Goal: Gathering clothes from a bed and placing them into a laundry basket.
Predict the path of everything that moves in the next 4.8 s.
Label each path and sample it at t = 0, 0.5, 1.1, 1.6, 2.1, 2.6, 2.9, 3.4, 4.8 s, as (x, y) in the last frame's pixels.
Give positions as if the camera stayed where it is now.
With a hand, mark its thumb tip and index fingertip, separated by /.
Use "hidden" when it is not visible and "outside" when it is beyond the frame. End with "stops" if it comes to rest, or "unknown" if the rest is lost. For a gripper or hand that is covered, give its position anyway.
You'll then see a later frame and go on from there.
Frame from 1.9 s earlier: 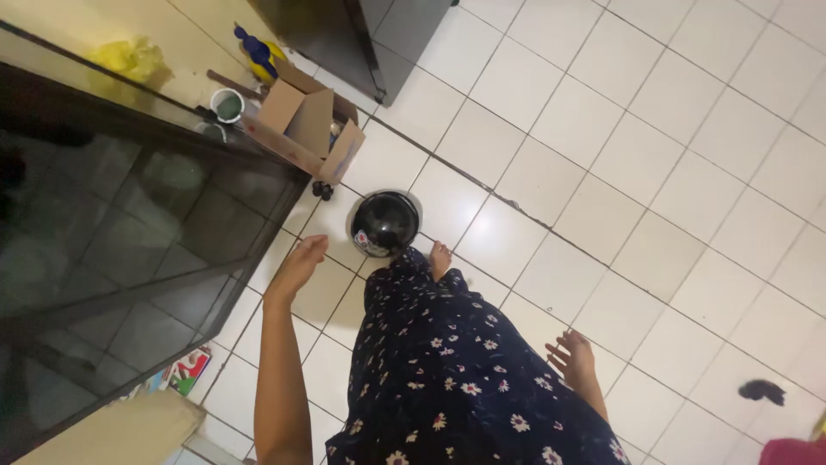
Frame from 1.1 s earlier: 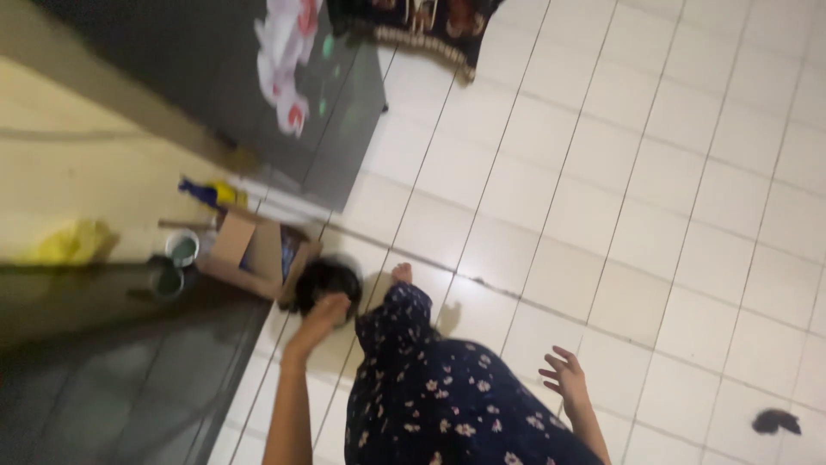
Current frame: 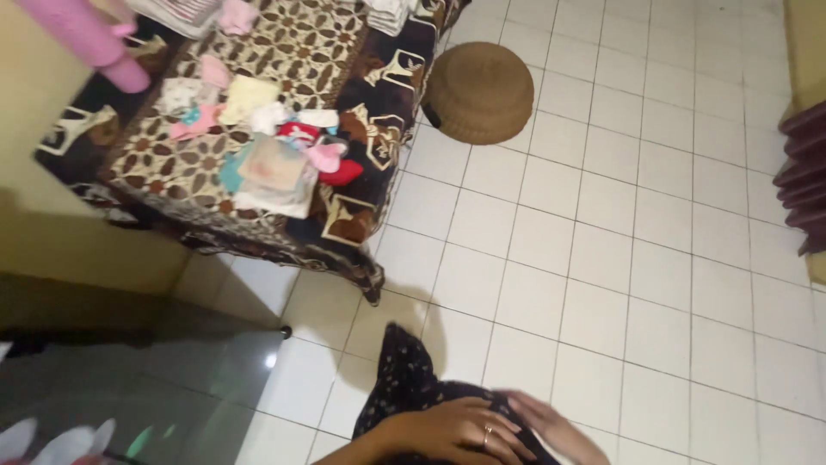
left hand: (494, 463)/(511, 464) (553, 136)/(548, 148) outside outside outside outside outside (691, 16)/(647, 21) outside
right hand: (513, 402)/(501, 396) (550, 159)/(536, 159) outside outside outside outside outside outside (823, 5)/(811, 6)

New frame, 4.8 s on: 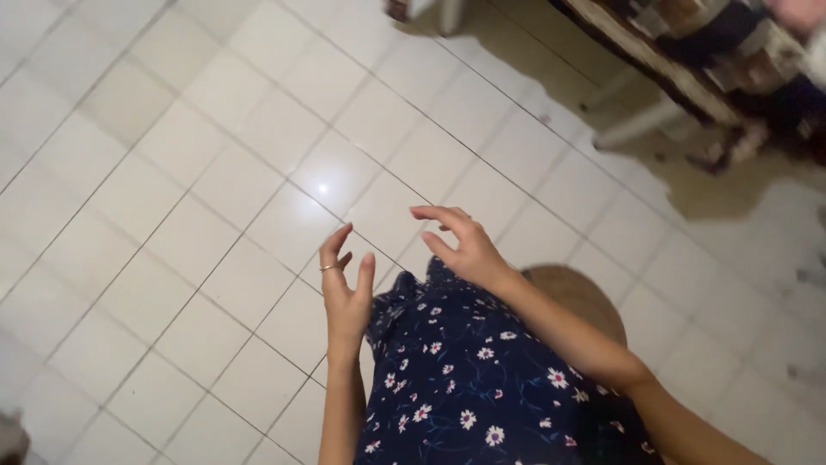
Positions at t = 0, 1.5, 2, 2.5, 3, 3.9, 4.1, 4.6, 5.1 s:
left hand: (370, 257)/(348, 229) (534, 381)/(553, 347) (540, 225)/(553, 214) outside outside outside outside outside outside
right hand: (427, 237)/(416, 210) (608, 424)/(605, 408) (627, 256)/(620, 244) (696, 97)/(693, 90) outside outside outside outside outside

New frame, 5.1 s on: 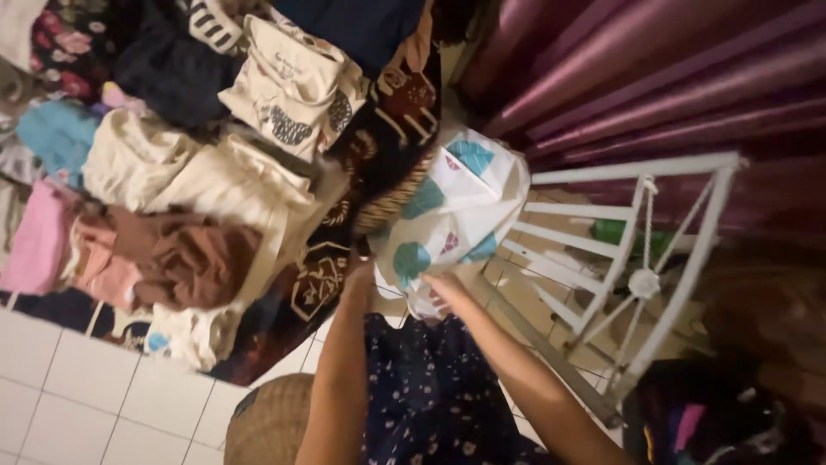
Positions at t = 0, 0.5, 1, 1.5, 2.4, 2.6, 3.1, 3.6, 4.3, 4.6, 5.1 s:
leaf-print fabric laundry basket: (449, 213) (442, 203) (464, 217) (485, 224) (453, 235) (462, 231) (470, 238) (506, 215) (485, 203) (473, 189) (460, 169)
left hand: (380, 253)/(360, 238) (415, 261)/(394, 238) (421, 258)/(393, 234) (407, 236)/(408, 229) (348, 231)/(354, 231) (333, 231)/(324, 200) (365, 170)/(358, 148) (384, 226)/(411, 185) (402, 255)/(389, 202) (381, 255)/(367, 201) (387, 194)/(394, 161)
right hand: (421, 272)/(427, 284) (450, 253)/(453, 268) (579, 216)/(561, 215) (622, 208)/(609, 208) (536, 226)/(541, 213) (609, 200)/(616, 161) (625, 204)/(627, 201) (695, 203)/(696, 191) (537, 224)/(536, 208) (537, 235)/(548, 229) (528, 242)/(525, 225)

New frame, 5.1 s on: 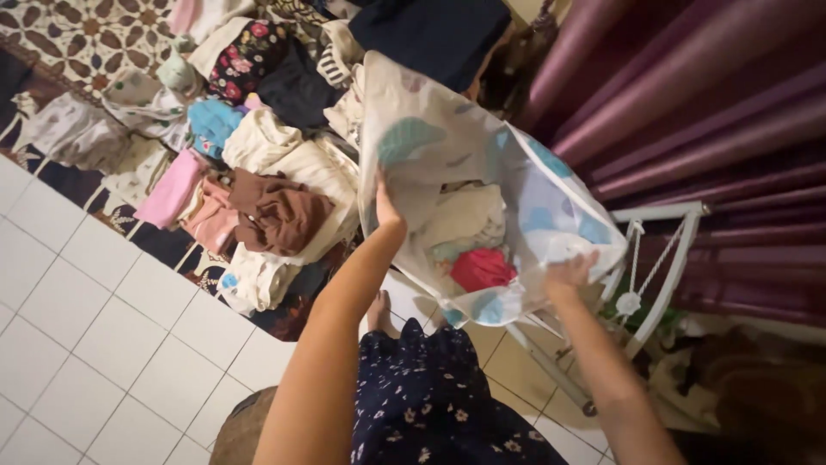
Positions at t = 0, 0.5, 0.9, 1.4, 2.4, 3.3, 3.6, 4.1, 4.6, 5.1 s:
brown and cream clothes stack: (287, 204) (287, 204) (287, 204) (303, 206) (378, 208) (486, 241) (513, 232) (500, 230) stops
cream garment with blue patch: (256, 280) (256, 280) (256, 280) (262, 273) (254, 289) (395, 245) (438, 231) hidden hidden hidden
folded salmon garment: (212, 217) (212, 217) (212, 217) (212, 217) (212, 217) (212, 217) (212, 217) (212, 217) (236, 221) (222, 237)
folded plain cream garment: (261, 139) (261, 139) (261, 139) (261, 139) (261, 139) (261, 139) (261, 139) (261, 139) (272, 153) (263, 162)
left hand: (424, 209)/(433, 184) (438, 276)/(430, 263) (269, 286)/(250, 273) (261, 281)/(232, 269) (254, 309)/(254, 296) (384, 230)/(378, 198) (390, 239)/(401, 207) (252, 225)/(229, 225) (232, 239)/(223, 252) (212, 251)/(218, 248)
right hand: (534, 269)/(532, 256) (495, 262)/(500, 248) (310, 222)/(328, 169) (323, 206)/(365, 167) (426, 194)/(427, 168) (516, 237)/(532, 204) (495, 258)/(508, 236) (326, 157)/(332, 160) (280, 160)/(284, 165) (273, 170)/(284, 171)

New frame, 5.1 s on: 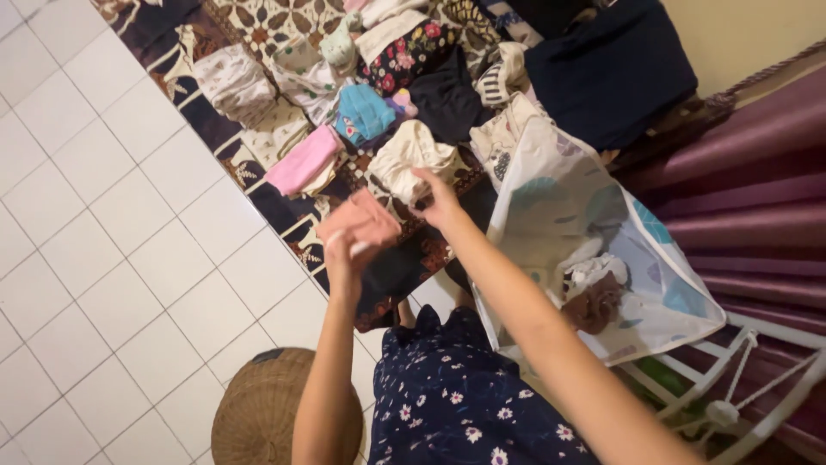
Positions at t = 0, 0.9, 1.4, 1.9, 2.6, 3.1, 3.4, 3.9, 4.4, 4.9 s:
leaf-print fabric laundry basket: (591, 258) (591, 258) (591, 258) (605, 285) (610, 272) (610, 272) (610, 272) (610, 272) (589, 272) (645, 279)
folded salmon garment: (360, 225) (587, 287) (555, 284) (555, 284) (555, 284) (555, 284) (555, 284) (555, 284) (555, 284) hidden
folded plain cream garment: (412, 161) (701, 284) (656, 288) (581, 268) hidden hidden hidden hidden (653, 273) (653, 273)
folded pink garment: (305, 160) (305, 160) (305, 160) (305, 160) (305, 160) (326, 158) (327, 167) (523, 209) (632, 293) hidden
folded turquoise garment: (364, 115) (364, 115) (364, 115) (364, 115) (364, 115) (370, 112) (392, 132) (569, 235) (674, 320) (587, 287)
left hand: (347, 236)/(350, 233) (570, 281)/(562, 262) (566, 267)/(592, 234) (576, 267)/(585, 251) (318, 180)/(296, 178) (317, 170)/(297, 182) (319, 179)/(308, 181) (502, 252)/(482, 219) (563, 262)/(563, 236) (590, 253)/(598, 240)
right hand: (418, 172)/(421, 172) (692, 311)/(691, 291) (651, 312)/(647, 302) (549, 284)/(563, 265) (521, 195)/(514, 191) (379, 115)/(388, 118) (405, 139)/(405, 135) (593, 251)/(569, 233) (678, 330)/(672, 313) (586, 290)/(585, 282)

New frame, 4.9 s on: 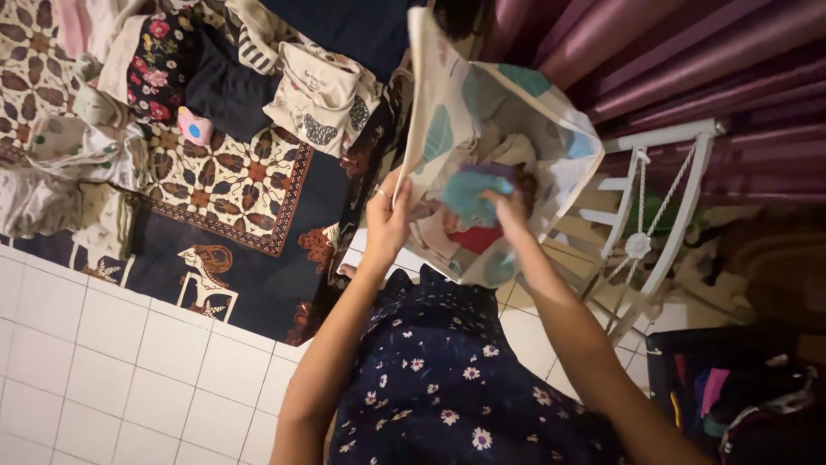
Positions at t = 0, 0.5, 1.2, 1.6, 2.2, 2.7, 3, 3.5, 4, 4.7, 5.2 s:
leaf-print fabric laundry basket: (497, 168) (466, 168) (436, 186) (436, 186) (436, 186) (425, 192) (445, 184) (479, 179) (481, 193) (470, 190) (479, 168)
folded black garment: (232, 88) (232, 88) (232, 88) (228, 78) (151, 172) (495, 156) (496, 169) (481, 150) hidden hidden hidden
cream printed shirt: (324, 98) (324, 98) (336, 96) (322, 94) (344, 111) (594, 150) (570, 144) (534, 172) hidden hidden hidden
left hand: (412, 183)/(417, 163) (409, 187)/(405, 168) (262, 129)/(251, 129) (249, 93)/(259, 98) (199, 195)/(205, 180) (382, 176)/(343, 148) (371, 155)/(377, 149) (425, 135)/(427, 140) (478, 255)/(488, 243) (461, 275)/(492, 257) (398, 202)/(385, 157)
right hand: (480, 194)/(479, 186) (443, 195)/(445, 187) (346, 112)/(363, 114) (322, 101)/(332, 100) (396, 140)/(360, 109) (613, 182)/(592, 131) (583, 171)/(577, 147) (551, 178)/(545, 169) (524, 147)/(509, 148) (460, 154)/(455, 142) (519, 63)/(508, 46)

